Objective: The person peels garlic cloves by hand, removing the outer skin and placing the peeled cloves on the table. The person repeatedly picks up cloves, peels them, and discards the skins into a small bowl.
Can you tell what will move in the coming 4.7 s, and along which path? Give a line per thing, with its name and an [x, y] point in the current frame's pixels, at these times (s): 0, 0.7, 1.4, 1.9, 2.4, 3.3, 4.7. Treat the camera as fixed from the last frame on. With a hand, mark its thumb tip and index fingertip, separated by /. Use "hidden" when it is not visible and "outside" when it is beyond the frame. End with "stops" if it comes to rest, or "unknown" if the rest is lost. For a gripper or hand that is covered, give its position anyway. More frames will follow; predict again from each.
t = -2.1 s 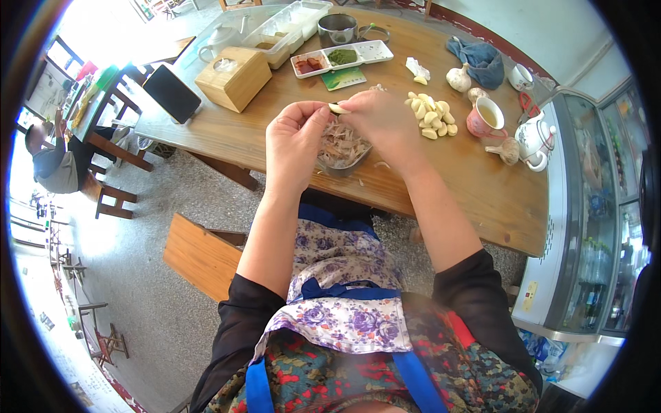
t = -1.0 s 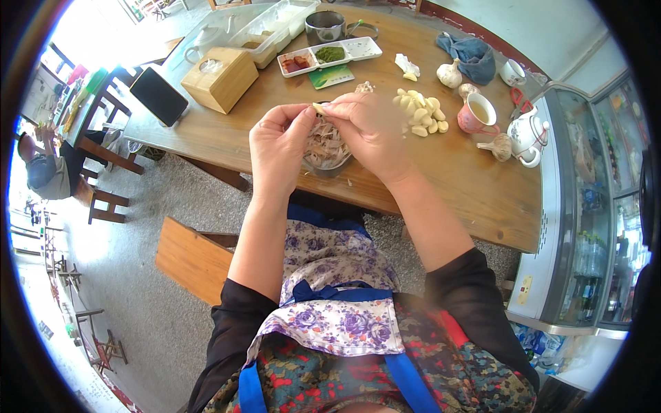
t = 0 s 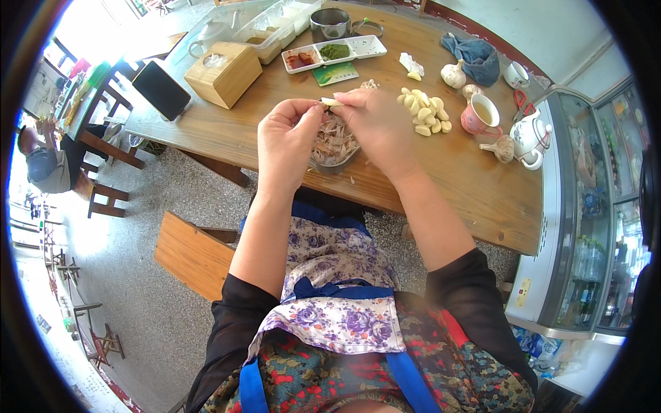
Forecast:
small garlic clove: [330, 102] [390, 64] [440, 106] hidden hidden [447, 114] [447, 114]
garlic clove: hidden hidden [312, 117] hidden hidden [339, 110] [340, 109]
left hand: [318, 107]/[323, 107] [329, 115]/[319, 115] [280, 86]/[314, 89] [314, 105]/[300, 76] [338, 96]/[334, 92] [335, 111]/[333, 110] [333, 125]/[326, 123]
right hand: [340, 108]/[339, 98] [397, 69]/[394, 64] [437, 112]/[440, 110] [320, 120]/[316, 93] [342, 101]/[338, 87] [341, 112]/[339, 100] [344, 113]/[339, 104]

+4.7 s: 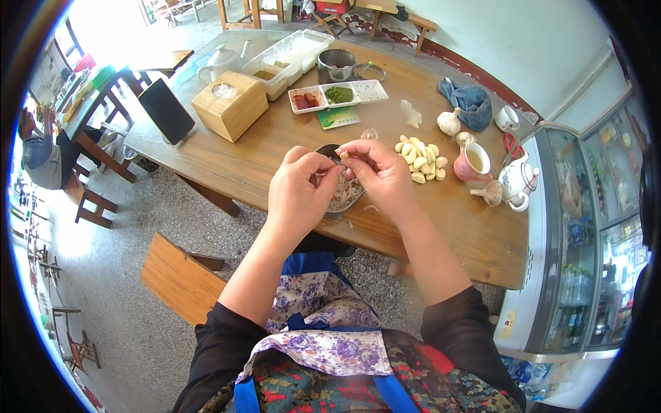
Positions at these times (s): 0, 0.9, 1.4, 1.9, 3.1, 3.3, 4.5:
garlic clove: [344, 156] [339, 165] [345, 161] [345, 158] [357, 153] [346, 158] [346, 160]
left hand: [336, 171]/[329, 169] [332, 170]/[330, 168] [325, 166]/[323, 163] [333, 168]/[329, 165] [313, 163]/[311, 164] [329, 170]/[321, 171] [321, 166]/[320, 165]

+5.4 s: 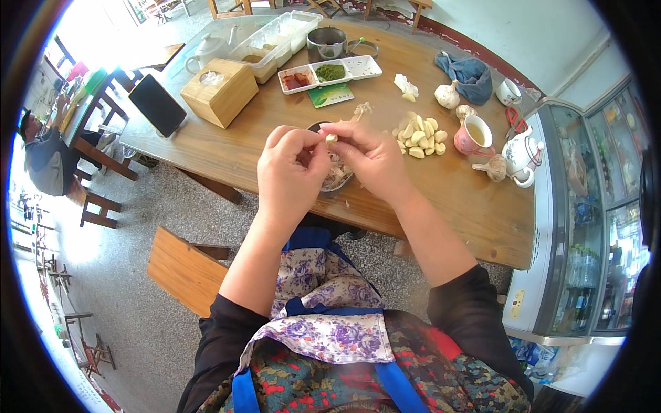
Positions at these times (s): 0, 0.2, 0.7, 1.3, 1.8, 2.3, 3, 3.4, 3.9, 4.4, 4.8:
garlic clove: [332, 138] [340, 128] [340, 125] [333, 131] [342, 121] [338, 133] [338, 146] stops
left hand: [321, 145]/[318, 142] [308, 143]/[305, 139] [324, 142]/[317, 128] [318, 133]/[314, 134] [317, 144]/[315, 131] [324, 142]/[323, 136] [327, 149]/[333, 152] [329, 148]/[334, 153] [329, 150]/[335, 155] [327, 153]/[330, 153] [325, 158]/[324, 154]
right hand: [332, 147]/[325, 128] [341, 131]/[334, 116] [349, 125]/[339, 114] [337, 140]/[334, 124] [346, 131]/[344, 114] [347, 129]/[338, 127] [345, 136]/[339, 141] stops

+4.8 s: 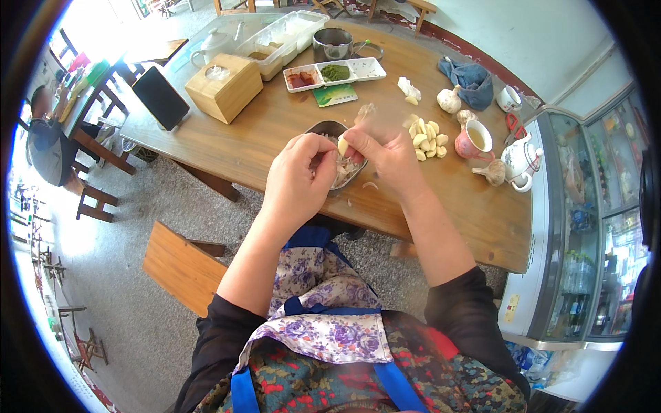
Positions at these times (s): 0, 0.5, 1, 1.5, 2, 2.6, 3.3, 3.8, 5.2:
garlic bulb remnant with stalk: [366, 113] [366, 113] [366, 113] [366, 113] [366, 113] [366, 113] [366, 113] [366, 113] [328, 125]
left hand: [330, 156]/[329, 152] [332, 151]/[332, 147] [328, 148]/[327, 144] [330, 152]/[329, 148] [328, 152]/[326, 148] [339, 149]/[333, 137] [324, 143]/[326, 146] [325, 152]/[319, 151] [311, 118]/[325, 111]
right hand: [347, 135]/[345, 141] [346, 134]/[341, 141] [345, 135]/[340, 146] [345, 133]/[341, 137] [344, 136]/[336, 136] [355, 133]/[340, 128] [349, 141]/[340, 129] [440, 128]/[444, 128] [333, 144]/[325, 123]

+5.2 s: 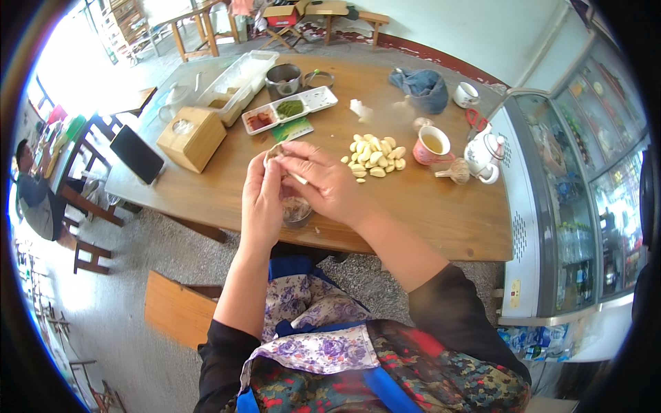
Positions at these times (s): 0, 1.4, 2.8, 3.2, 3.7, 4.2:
garlic bulb remnant with stalk: [284, 163] [309, 161] [316, 172] [310, 178] [303, 185] [303, 185]
garlic clove with orange-brown skin: hidden [286, 178] [292, 166] [287, 167] hidden hidden
left hand: [269, 159]/[282, 149] [265, 158]/[283, 166] [278, 172]/[278, 160] [276, 170]/[278, 162] [269, 155]/[275, 144] [249, 282]/[249, 274]
right hand: [292, 179]/[282, 161] [305, 154]/[302, 164] [295, 178]/[290, 156] [301, 167]/[294, 162] [303, 158]/[294, 148] [375, 304]/[374, 296]

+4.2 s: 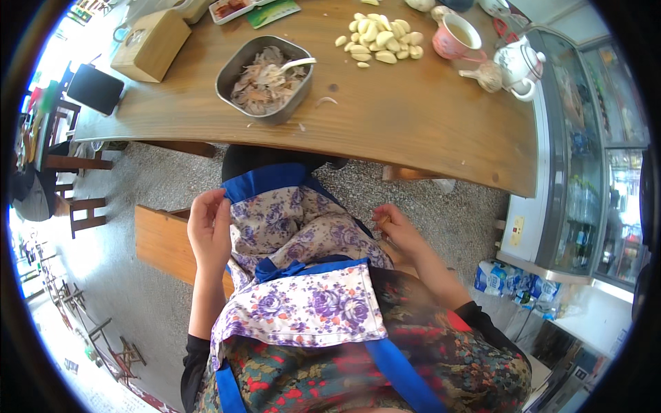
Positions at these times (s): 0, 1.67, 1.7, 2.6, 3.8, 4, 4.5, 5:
left hand: [224, 202]/[224, 193] [228, 48]/[230, 39] [221, 46]/[225, 38] [276, 61]/[272, 61] [261, 68]/[258, 75] [264, 66]/[260, 74] [230, 73]/[226, 76] [254, 74]/[244, 76]
right hand: [376, 220]/[375, 211] [273, 57]/[265, 33] [276, 57]/[267, 32] [285, 55]/[280, 41] [268, 70]/[262, 51] [272, 67]/[268, 49] [273, 53]/[277, 37] [285, 53]/[287, 33]

